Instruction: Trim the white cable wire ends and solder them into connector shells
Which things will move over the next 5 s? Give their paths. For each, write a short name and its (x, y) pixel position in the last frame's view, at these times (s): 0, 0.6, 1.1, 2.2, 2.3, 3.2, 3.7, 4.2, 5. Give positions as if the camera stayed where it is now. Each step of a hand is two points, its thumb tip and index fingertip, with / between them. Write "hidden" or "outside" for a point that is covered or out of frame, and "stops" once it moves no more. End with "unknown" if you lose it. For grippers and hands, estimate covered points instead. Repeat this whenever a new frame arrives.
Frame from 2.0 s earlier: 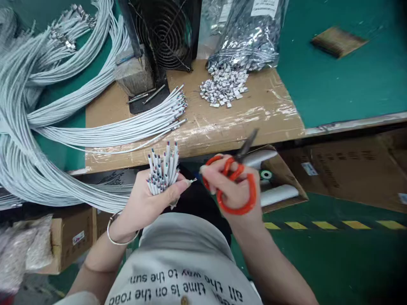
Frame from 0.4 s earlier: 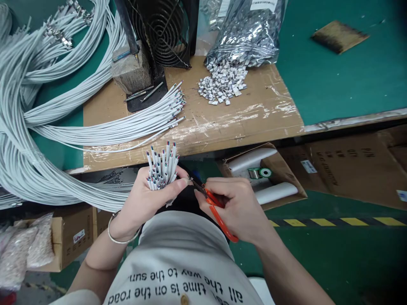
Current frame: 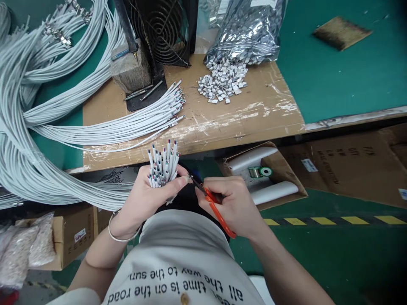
bundle of white cables: (162, 172) (164, 172) (159, 171) (163, 175) (167, 177) (159, 169) (160, 167) (134, 164) (145, 169)
orange-handled scissors: (211, 201) (214, 197) (226, 183) (207, 203) (207, 204) (201, 201) (203, 197) (209, 191) (220, 181)
left hand: (191, 176)/(186, 181) (192, 174)/(187, 183) (189, 175)/(179, 182) (190, 183)/(184, 184) (190, 184)/(184, 186) (185, 189)/(181, 193) (195, 181)/(188, 186) (158, 177)/(157, 186) (171, 172)/(171, 181)
right hand: (201, 194)/(224, 204) (197, 186)/(227, 203) (199, 174)/(199, 184) (192, 193)/(213, 208) (195, 193)/(212, 208) (197, 190)/(207, 209) (192, 184)/(197, 199) unknown

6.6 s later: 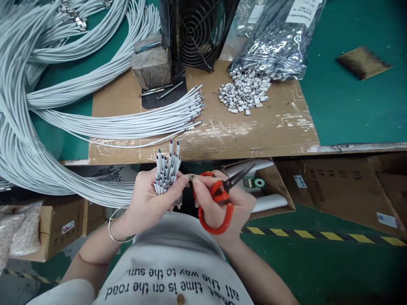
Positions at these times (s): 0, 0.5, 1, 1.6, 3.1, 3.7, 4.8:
bundle of white cables: (165, 175) (163, 174) (161, 173) (163, 173) (154, 197) (150, 176) (154, 175)
orange-handled scissors: (221, 193) (234, 188) (210, 202) (211, 203) hidden (206, 199) (207, 199)
left hand: (188, 175)/(183, 190) (190, 177)/(190, 184) (190, 180)/(189, 187) (191, 184)/(189, 191) (190, 198)/(188, 207) (184, 179)/(183, 186) (188, 185)/(187, 191)
right hand: (194, 179)/(190, 186) (204, 176)/(201, 181) (194, 191)/(221, 210) (194, 194)/(215, 211) unknown

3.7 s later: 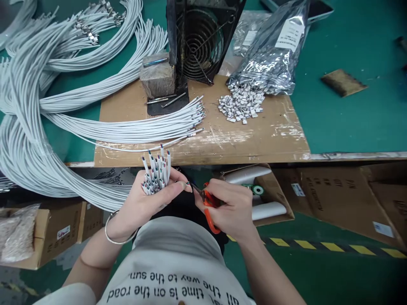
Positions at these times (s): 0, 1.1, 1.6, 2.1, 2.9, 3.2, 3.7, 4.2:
orange-handled scissors: (207, 201) (208, 201) (226, 207) (210, 205) (209, 202) (204, 203) (232, 204) (203, 202)
left hand: (187, 180)/(186, 187) (192, 185)/(189, 192) (193, 187)/(192, 192) (189, 180)/(187, 185) (192, 186)/(188, 192) (192, 182)/(191, 186) (185, 175)/(183, 180) (183, 179)/(184, 181)
right hand: (200, 191)/(215, 209) (199, 186)/(212, 208) (220, 174)/(229, 202) (198, 192)/(215, 211) (202, 190)/(213, 211) (196, 189)/(205, 210) (211, 183)/(225, 201) (196, 191)/(210, 210)

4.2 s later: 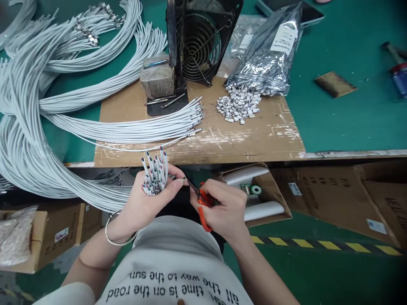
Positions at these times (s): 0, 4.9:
bundle of white cables: (155, 177) (160, 167)
left hand: (183, 178)/(184, 180) (193, 189)/(185, 191)

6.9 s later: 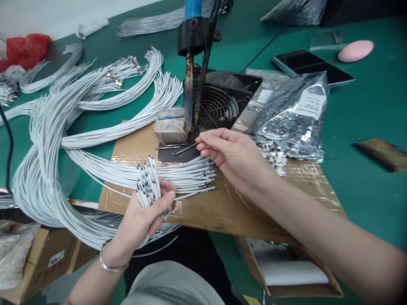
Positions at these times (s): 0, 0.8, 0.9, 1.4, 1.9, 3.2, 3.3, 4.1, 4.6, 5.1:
thin solder wire: (200, 139) (191, 134) (191, 133) (187, 134) hidden (187, 133) stops
right hand: (196, 133)/(200, 137) (189, 131)/(193, 136) (188, 131)/(192, 136) (186, 134)/(185, 138) unknown

